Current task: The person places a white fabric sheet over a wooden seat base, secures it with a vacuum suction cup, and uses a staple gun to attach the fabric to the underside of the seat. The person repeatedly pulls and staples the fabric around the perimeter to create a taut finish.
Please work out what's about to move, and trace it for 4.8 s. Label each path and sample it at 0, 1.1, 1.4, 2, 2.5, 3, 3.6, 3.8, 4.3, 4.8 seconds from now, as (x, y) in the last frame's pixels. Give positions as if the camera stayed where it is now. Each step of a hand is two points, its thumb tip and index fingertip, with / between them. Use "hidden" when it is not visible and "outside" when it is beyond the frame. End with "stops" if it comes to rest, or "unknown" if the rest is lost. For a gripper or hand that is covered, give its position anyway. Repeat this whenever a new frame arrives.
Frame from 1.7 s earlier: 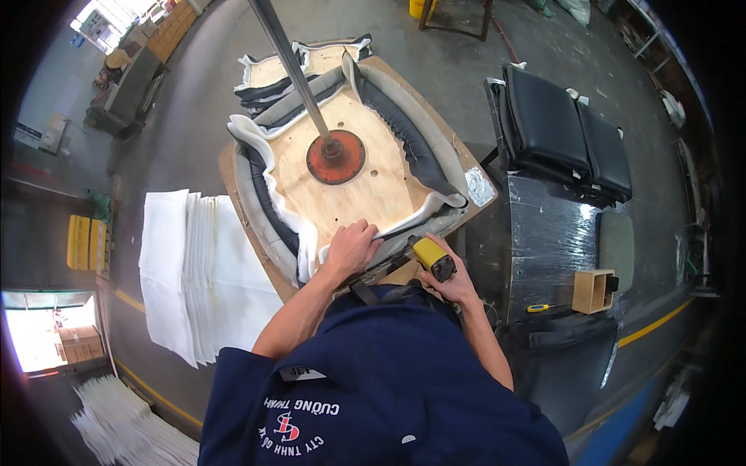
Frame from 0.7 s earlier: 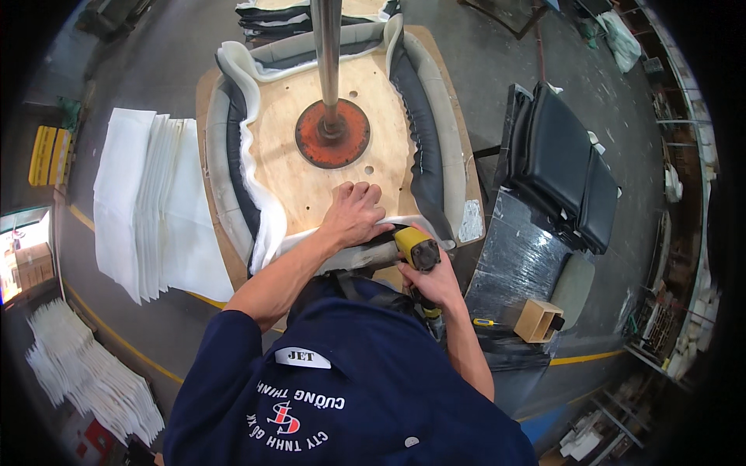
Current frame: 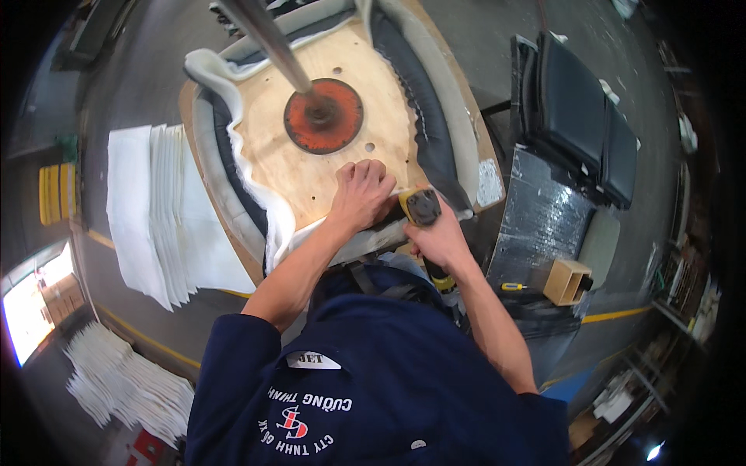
yellow and black pneumatic staple gun: (420, 207) (412, 222) (393, 227) (376, 209) (450, 181) (434, 167) (427, 175) (424, 171) stops
left hand: (391, 200)/(385, 182) (360, 222)/(345, 213) (356, 219)/(346, 210) (355, 213)/(344, 208) (393, 231)/(415, 203) (402, 222)/(419, 191) (404, 221)/(414, 191) (402, 221)/(411, 192) (408, 217)/(409, 187) (394, 227)/(404, 192)
right hand: (410, 228)/(414, 191) (396, 242)/(412, 197) (373, 248)/(385, 201) (362, 235)/(372, 193) (429, 199)/(433, 180) (419, 191)/(425, 177) (409, 197)/(413, 192) (408, 197)/(411, 191) (412, 193)/(415, 185) (406, 196)/(408, 178)

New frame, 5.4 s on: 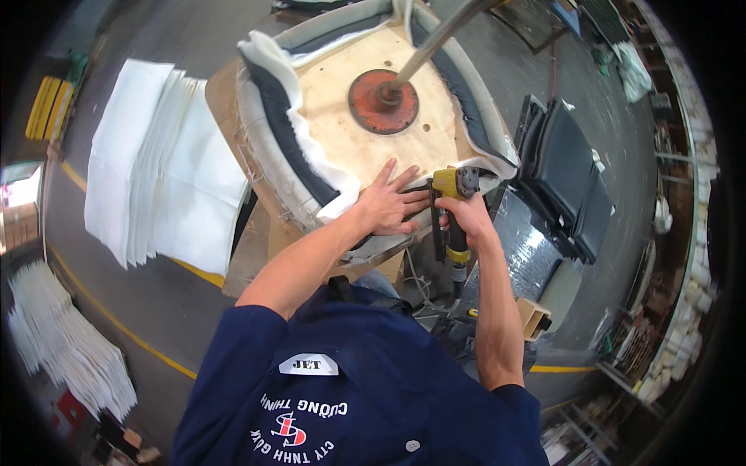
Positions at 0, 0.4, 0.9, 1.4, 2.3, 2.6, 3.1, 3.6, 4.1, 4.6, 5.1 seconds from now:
yellow and black pneumatic staple gun: (455, 183) (471, 306) (471, 341) (508, 424) (403, 384) (337, 348) (357, 335) (389, 346) (419, 355) (481, 332) (519, 359)
strip of metal staples: hidden hidden hidden hidden hidden hidden hidden (514, 320) (509, 308) (529, 255) (478, 291)
left hand: (417, 226)/(429, 200) (410, 226)/(426, 202) (465, 288)/(474, 273) (507, 382)/(488, 388) (521, 314)/(521, 313) (507, 305)/(505, 302) (509, 297)/(507, 296) (516, 316)/(516, 316) (507, 311)/(506, 309) (524, 260)/(527, 252) (470, 299)/(479, 287)
right hand: (439, 204)/(443, 190) (450, 308)/(481, 287) (454, 341)/(481, 324) (499, 422)/(522, 409) (411, 371)/(401, 386) (347, 333)/(336, 346) (360, 327)/(354, 342) (394, 339)/(387, 348) (420, 347)/(422, 355) (470, 334)/(496, 324) (503, 366)/(532, 339)

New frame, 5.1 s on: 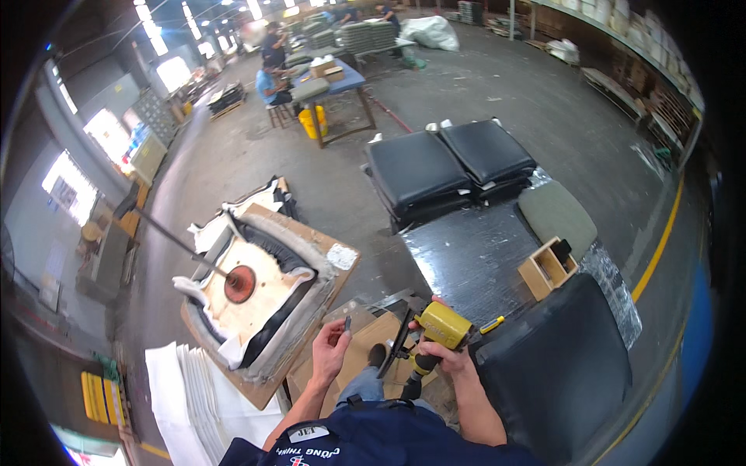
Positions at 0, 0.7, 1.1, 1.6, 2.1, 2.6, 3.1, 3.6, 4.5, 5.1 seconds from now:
yellow and black pneumatic staple gun: (442, 326) (345, 306) (382, 317) (382, 314) (387, 285) (315, 282) (308, 294) (296, 296) (290, 301) (286, 304)
strip of metal staples: (347, 324) (285, 319) (319, 314) hidden hidden hidden hidden hidden hidden hidden
left hand: (349, 334)/(346, 321) (280, 333)/(278, 314) (310, 329)/(313, 310) (320, 325)/(327, 306) (236, 345)/(265, 327) (253, 342)/(278, 288) (284, 348)/(287, 328) (295, 339)/(298, 318) stops
right hand: (425, 349)/(432, 299) (338, 331)/(329, 276) (375, 345)/(367, 285) (380, 339)/(370, 282) (391, 300)/(375, 268) (362, 280)/(338, 264) (299, 313)/(308, 277) (287, 311)/(296, 290) (282, 316)/(291, 296) (281, 320)/(286, 299)

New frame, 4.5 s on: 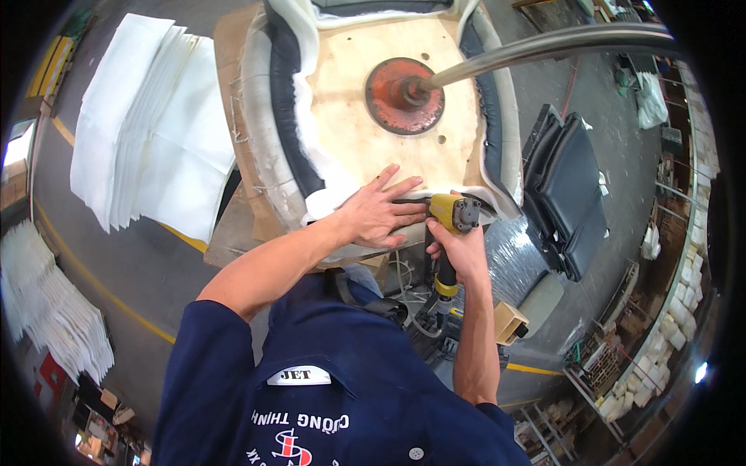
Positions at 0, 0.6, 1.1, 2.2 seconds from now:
yellow and black pneumatic staple gun: (453, 213) (445, 208) (442, 203) (443, 199)
right hand: (432, 222)/(450, 192) (423, 222)/(442, 188) (420, 220)/(436, 185) (421, 220)/(432, 189)

